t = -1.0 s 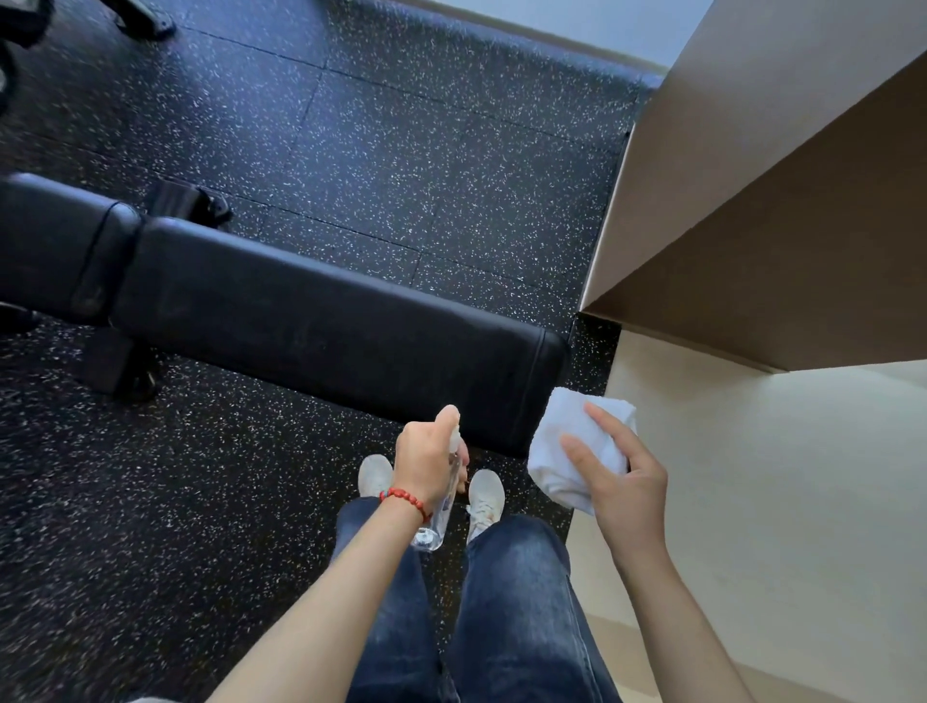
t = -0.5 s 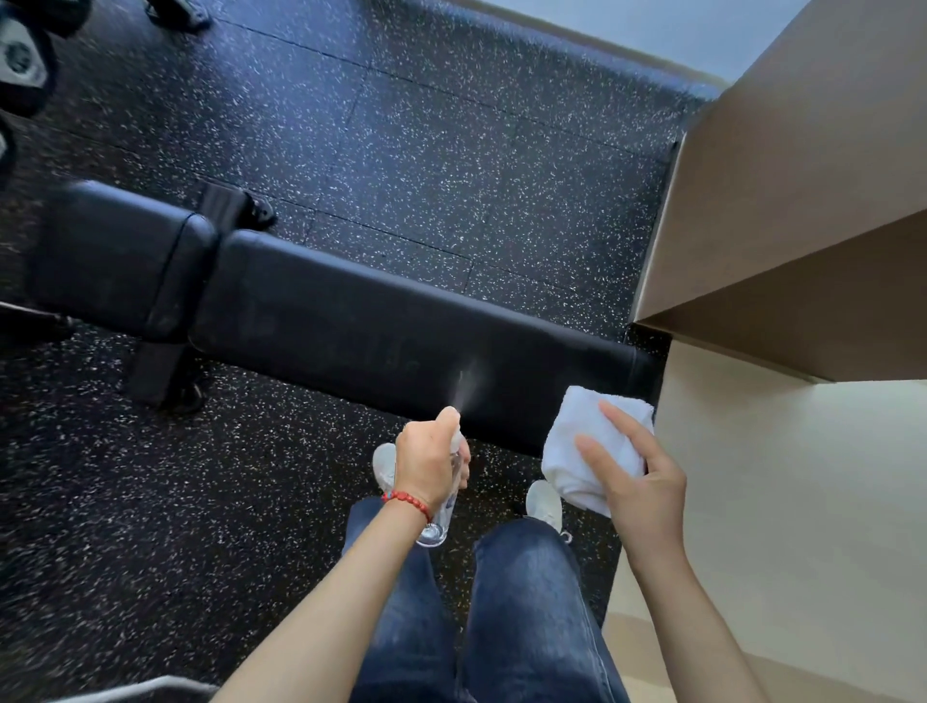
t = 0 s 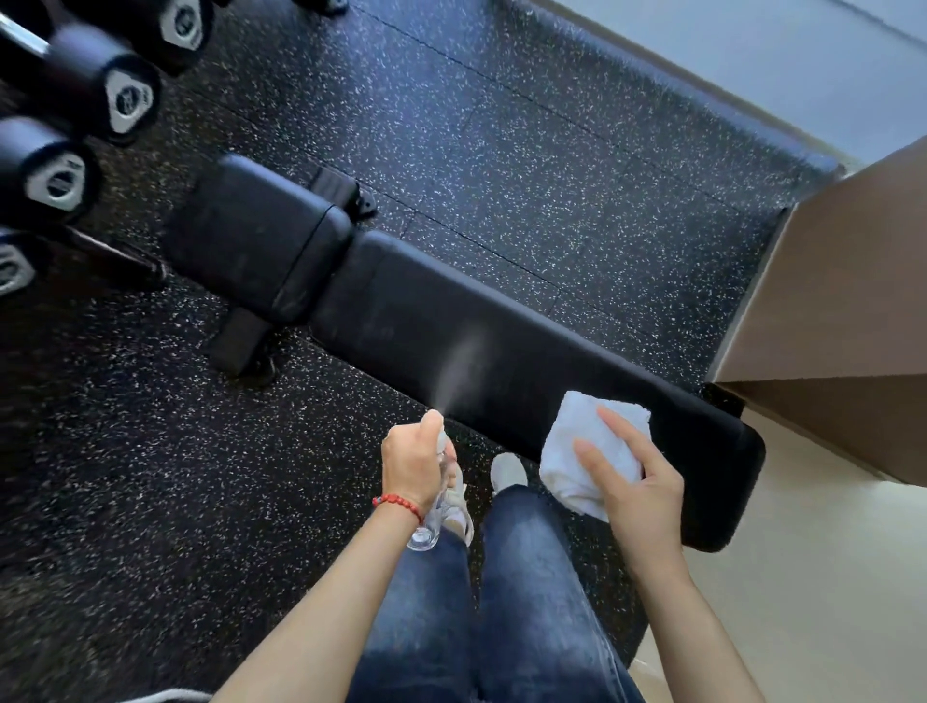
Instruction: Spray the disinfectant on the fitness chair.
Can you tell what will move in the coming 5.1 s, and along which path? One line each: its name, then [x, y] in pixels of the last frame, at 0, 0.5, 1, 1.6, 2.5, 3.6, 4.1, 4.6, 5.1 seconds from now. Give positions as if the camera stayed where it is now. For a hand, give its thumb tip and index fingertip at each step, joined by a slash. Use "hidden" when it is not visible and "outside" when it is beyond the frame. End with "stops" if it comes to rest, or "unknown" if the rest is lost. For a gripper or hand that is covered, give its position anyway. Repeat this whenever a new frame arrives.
small clear spray bottle: [433, 496] [315, 396] [194, 308] outside outside outside outside outside outside
folded white cloth: [592, 452] [450, 303] [314, 193] outside outside outside outside outside outside
left hand: [443, 413]/[459, 461] [298, 322]/[331, 358] [159, 239]/[203, 268] outside outside outside outside outside outside
right hand: [576, 441]/[597, 408] [434, 301]/[443, 267] [300, 197]/[296, 157] outside outside outside outside outside outside

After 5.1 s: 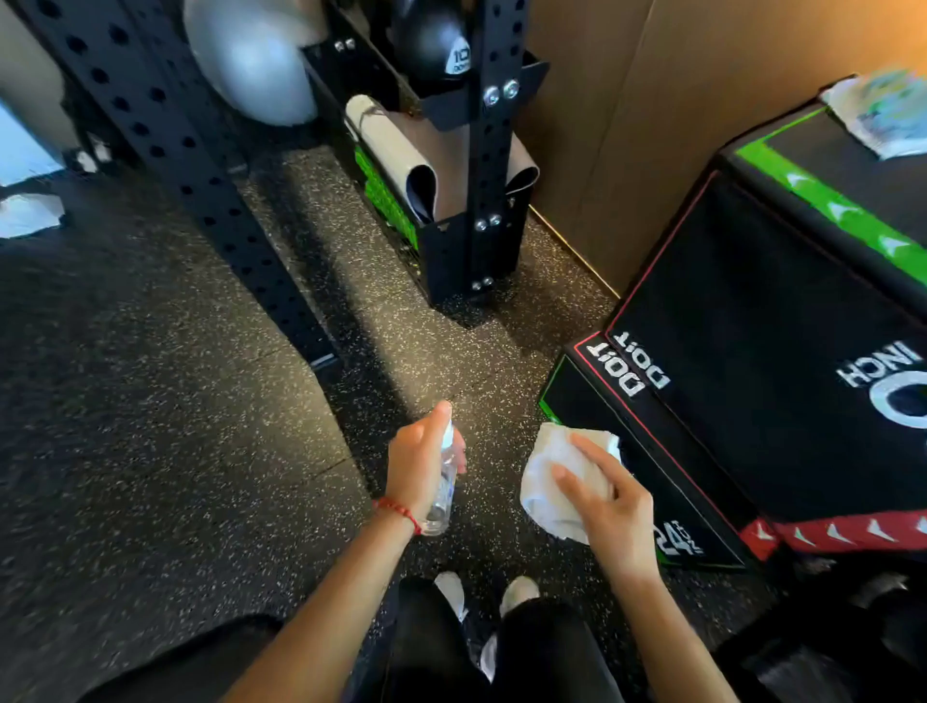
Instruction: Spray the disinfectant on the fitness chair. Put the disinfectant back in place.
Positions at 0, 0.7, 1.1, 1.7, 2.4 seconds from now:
small clear spray bottle: [440, 481] [682, 286] [788, 151] [861, 90] [863, 101]
folded white cloth: [568, 480] [790, 323] [886, 209] [884, 181] [867, 198]
left hand: [447, 397]/[464, 449] [713, 222]/[699, 281] [832, 85]/[810, 151] [919, 26]/[888, 90] [899, 58]/[889, 100]
right hand: [553, 466]/[566, 437] [786, 311]/[803, 295] [888, 199]/[920, 181] [880, 170]/[914, 156] [854, 196]/[899, 183]

